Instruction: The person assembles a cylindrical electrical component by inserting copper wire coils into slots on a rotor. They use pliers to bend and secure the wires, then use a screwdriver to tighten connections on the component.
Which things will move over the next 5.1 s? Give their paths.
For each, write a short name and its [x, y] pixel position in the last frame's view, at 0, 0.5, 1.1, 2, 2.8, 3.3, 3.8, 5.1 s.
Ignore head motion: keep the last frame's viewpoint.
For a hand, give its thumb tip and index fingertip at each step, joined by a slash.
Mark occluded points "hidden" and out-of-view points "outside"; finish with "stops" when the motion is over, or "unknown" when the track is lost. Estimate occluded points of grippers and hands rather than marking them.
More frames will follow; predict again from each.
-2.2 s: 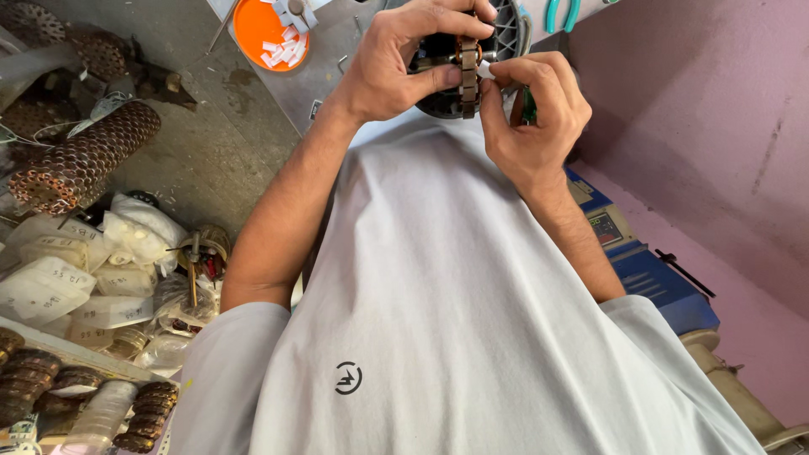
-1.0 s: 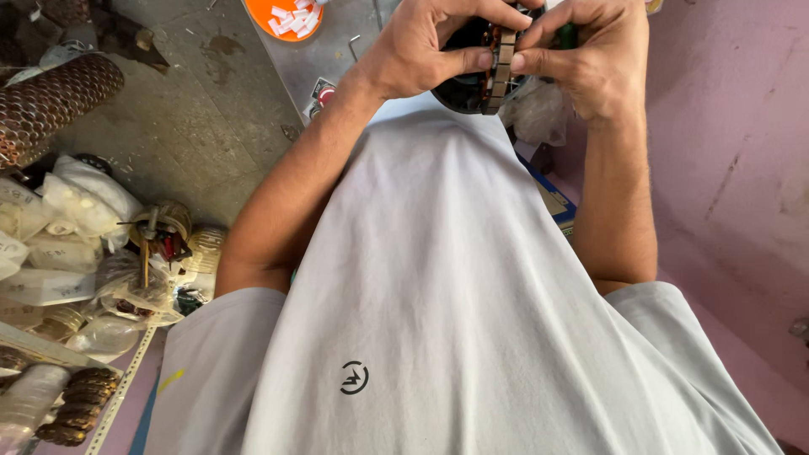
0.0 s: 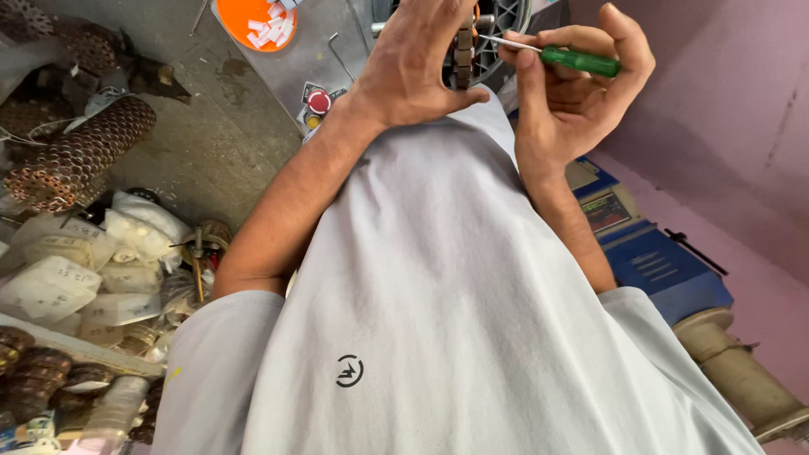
copper-wound stator with long steel shaft: [464, 32] [490, 52] [484, 58] [461, 46] [461, 46] [461, 46] [461, 46] [466, 60]
green-handled screwdriver: [559, 56] [510, 101] [573, 60] [641, 94] [547, 120] [495, 134] [532, 102] [536, 60]
small white insulation strip: hidden hidden hidden hidden hidden [430, 106] [491, 66] [479, 59]
left hand: [480, 96]/outside [465, 59]/[470, 44] [462, 52]/[462, 38] [294, 20]/[286, 11] [253, 20]/[247, 14] [418, 103]/[415, 93] [454, 71]/[450, 48] [461, 57]/[486, 20]
right hand: [529, 51]/[609, 15] [497, 88]/[529, 106] [541, 54]/[604, 48] [648, 70]/[651, 49] [385, 302]/[367, 310] [437, 109]/[443, 98] [495, 67]/[509, 59] [482, 67]/[489, 47]

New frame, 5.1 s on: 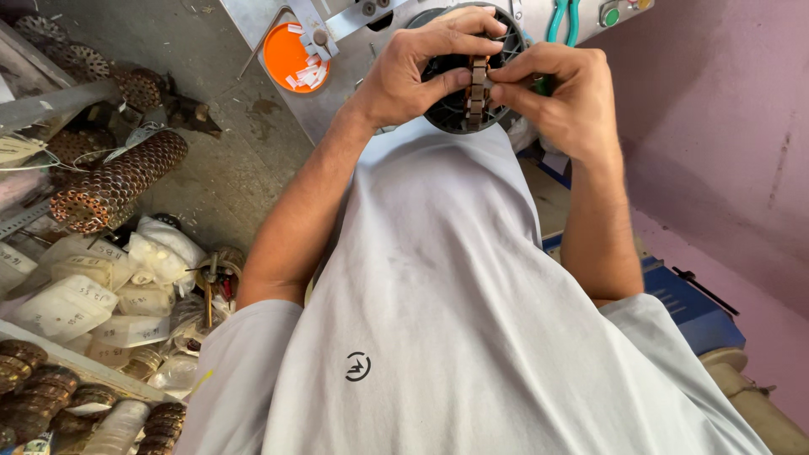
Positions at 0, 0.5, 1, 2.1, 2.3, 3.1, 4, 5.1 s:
copper-wound stator with long steel shaft: [478, 82] [475, 85] [463, 87] [463, 87] [463, 87] [463, 87] [470, 76] [518, 49]
green-handled screwdriver: [541, 83] [549, 52] [569, 15] [555, 16] [555, 16] [560, 18] [562, 56] [582, 67]
left hand: [472, 82]/[494, 49] [481, 91]/[497, 45] [408, 19]/outside outside outside outside [480, 124]/[497, 1] [479, 62]/[504, 26]
right hand: [492, 90]/[498, 72] [496, 81]/[509, 67] [541, 28]/outside [531, 14]/outside [533, 13]/outside [538, 12]/outside [536, 56]/[594, 32] [550, 53]/[609, 39]

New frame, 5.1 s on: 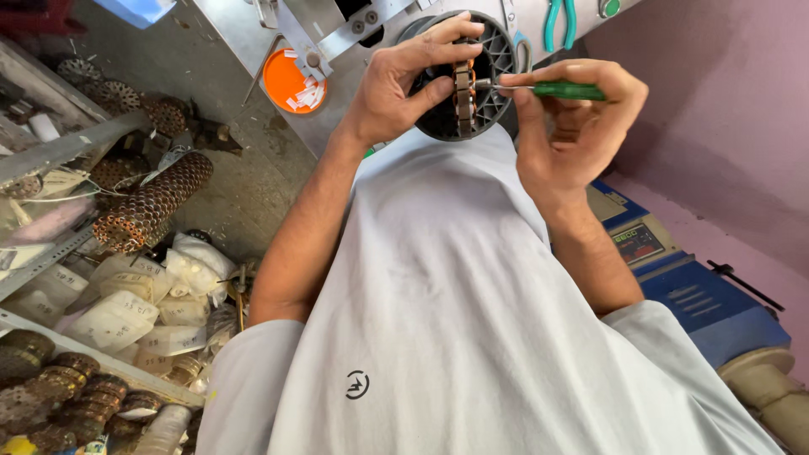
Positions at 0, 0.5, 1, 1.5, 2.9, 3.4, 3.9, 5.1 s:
copper-wound stator with long steel shaft: [464, 86] [449, 93] [401, 123] [401, 123] [401, 123] [401, 123] [427, 49] [418, 56]
green-handled screwdriver: [549, 88] [508, 64] [609, 55] [550, 97] [521, 148] [492, 139] [512, 104] [494, 84]
small white insulation strip: hidden hidden hidden hidden [458, 140] [446, 132] [462, 67] [454, 71]
left hand: [455, 82]/[474, 48] [451, 78]/[464, 47] [286, 92]/[280, 84] [308, 91]/[296, 88] [452, 148]/[446, 138] [433, 130]/[431, 121] [420, 75]/[452, 10] [435, 68]/[446, 29]
right hand: [517, 75]/[570, 60] [494, 68]/[506, 43] [573, 43]/[639, 27] [522, 94]/[575, 59] [465, 139]/[468, 131] [455, 118]/[457, 112] [468, 74]/[475, 66] [464, 77]/[461, 65]

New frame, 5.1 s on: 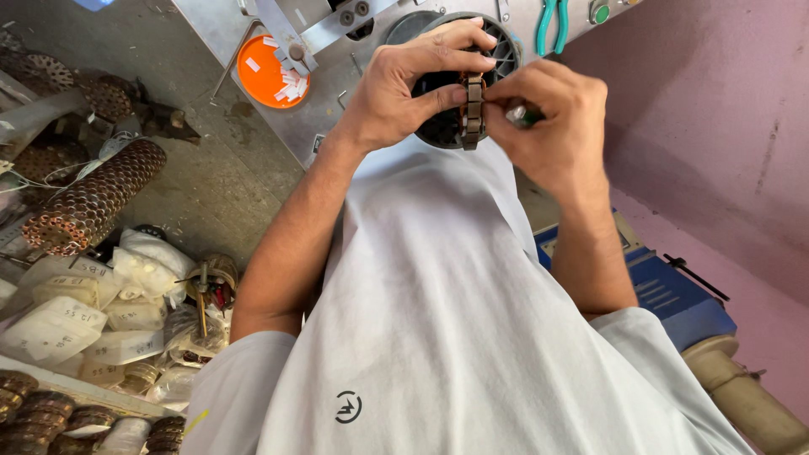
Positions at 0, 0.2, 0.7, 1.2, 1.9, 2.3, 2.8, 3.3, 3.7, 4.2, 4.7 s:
copper-wound stator with long steel shaft: [473, 99] [469, 102] [459, 116] [458, 124] [474, 102] [476, 104] [478, 106] [467, 105] stops
green-handled screwdriver: [523, 115] [544, 101] [541, 75] [575, 87] [510, 147] [529, 115] [556, 77] [641, 116] [549, 107] [565, 112] [498, 181]
left hand: [469, 97]/[486, 64] [465, 102]/[486, 64] [469, 119]/[485, 71] [475, 165]/[487, 39] [462, 111]/[483, 66] [463, 108]/[486, 67] [470, 100]/[489, 66] [384, 80]/[376, 62] [261, 76]/[252, 66] [256, 74]/[248, 69] [416, 165]/[418, 146]
right hand: [493, 105]/[493, 96] [493, 109]/[500, 94] [484, 105]/[497, 87] [587, 78]/[613, 61] [492, 135]/[531, 159] [511, 110]/[539, 102] [522, 79]/[575, 55] [607, 102]/[676, 108] [535, 89]/[530, 87] [549, 94]/[545, 91] [441, 180]/[450, 162]

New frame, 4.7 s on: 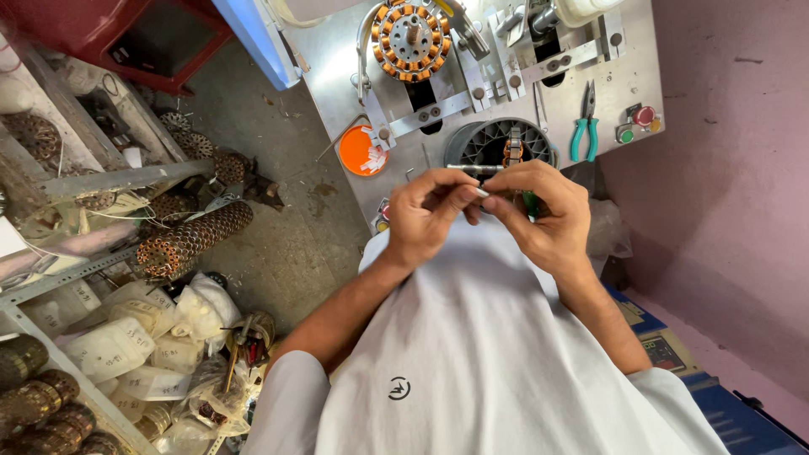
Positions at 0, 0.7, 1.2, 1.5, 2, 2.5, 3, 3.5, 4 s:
copper-wound stator with long steel shaft: [513, 152] [513, 152] [516, 161] [516, 165] [514, 164] [512, 167] [508, 175] [507, 169] [516, 161]
green-handled screwdriver: [531, 202] [543, 216] [562, 192] [561, 196] [548, 194] [573, 168] [556, 165] [586, 173] [555, 197]
small white insulation strip: [482, 192] [512, 207] [531, 168] [529, 166] [525, 167] [522, 169] hidden hidden hidden
left hand: [468, 190]/[471, 180] [503, 202]/[507, 196] [499, 169]/[529, 131] [507, 173]/[528, 146] [506, 167]/[528, 143] [508, 171]/[527, 142] [500, 176]/[522, 146] [513, 215]/[526, 122] [504, 171]/[532, 129]
right hand: [486, 200]/[495, 183] [523, 202]/[523, 196] [536, 174]/[543, 168] [532, 173]/[539, 167] [527, 172]/[530, 166] [528, 174]/[530, 160] [520, 178]/[528, 165] [600, 165]/[613, 157] [535, 191]/[576, 206]

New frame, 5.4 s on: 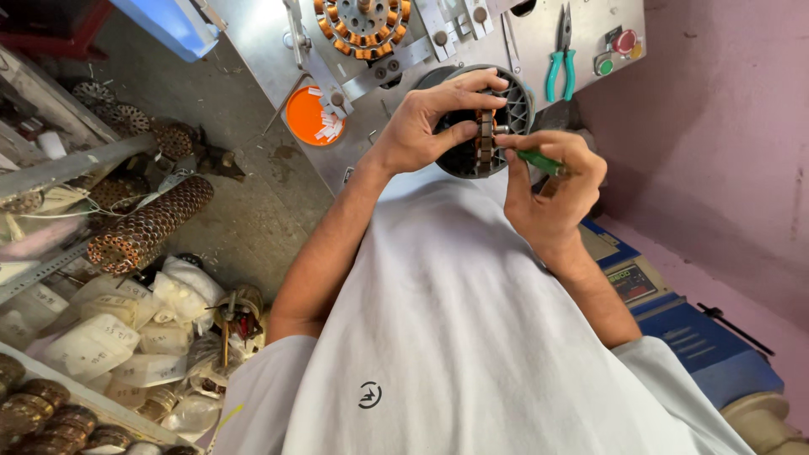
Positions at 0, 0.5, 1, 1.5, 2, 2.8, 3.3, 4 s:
green-handled screwdriver: [533, 158] [526, 130] [581, 131] [590, 136] [587, 133] [591, 127] [473, 118] outside
left hand: [477, 132]/[498, 105] [483, 137]/[498, 110] [346, 49]/[332, 27] outside [355, 148]/[340, 149] [360, 180]/[346, 180] [369, 134]/[353, 119] [351, 116]/[347, 110]
right hand: [510, 147]/[546, 148] [509, 125]/[550, 104] [552, 129]/[629, 117] [564, 135]/[641, 122] [564, 134]/[637, 120] [569, 131]/[639, 115] [481, 133]/[493, 123] [329, 67]/[310, 14]

